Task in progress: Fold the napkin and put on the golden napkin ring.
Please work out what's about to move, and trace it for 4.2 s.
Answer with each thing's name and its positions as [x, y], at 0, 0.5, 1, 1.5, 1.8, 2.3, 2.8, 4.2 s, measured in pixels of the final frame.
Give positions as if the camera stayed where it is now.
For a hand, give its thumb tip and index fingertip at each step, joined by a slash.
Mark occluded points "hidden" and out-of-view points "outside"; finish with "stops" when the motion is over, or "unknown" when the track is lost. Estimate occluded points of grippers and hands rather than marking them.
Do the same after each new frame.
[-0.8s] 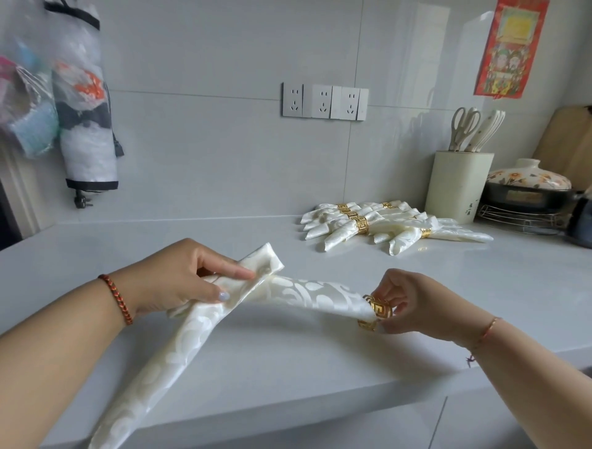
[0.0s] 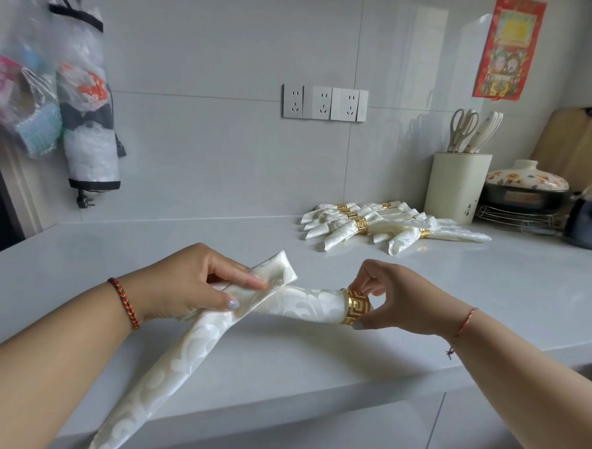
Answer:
white patterned cloth napkin: [252, 296] [264, 304] [272, 320] [274, 327] [270, 322] [274, 304] [292, 276] [259, 267]
golden napkin ring: [355, 306] [306, 306] [310, 305] [303, 312] [300, 307] [298, 295] [275, 280] [256, 267]
left hand: [237, 305]/[266, 285] [250, 315]/[280, 292] [241, 340]/[283, 317] [251, 340]/[295, 318] [257, 329]/[289, 306] [269, 303]/[274, 278] [284, 277]/[275, 284] [240, 250]/[231, 262]
right hand: [352, 325]/[352, 292] [301, 325]/[314, 296] [303, 326]/[313, 295] [304, 333]/[299, 292] [300, 329]/[294, 287] [303, 285]/[310, 302] [313, 260]/[327, 277] [284, 262]/[286, 257]

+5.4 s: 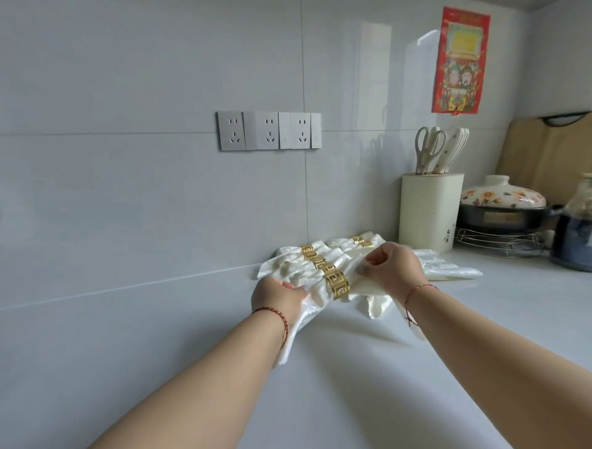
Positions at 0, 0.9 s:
left hand: [306, 285]/[294, 292] [314, 285]/[309, 290]
right hand: [361, 267]/[366, 263] [361, 270]/[360, 277]

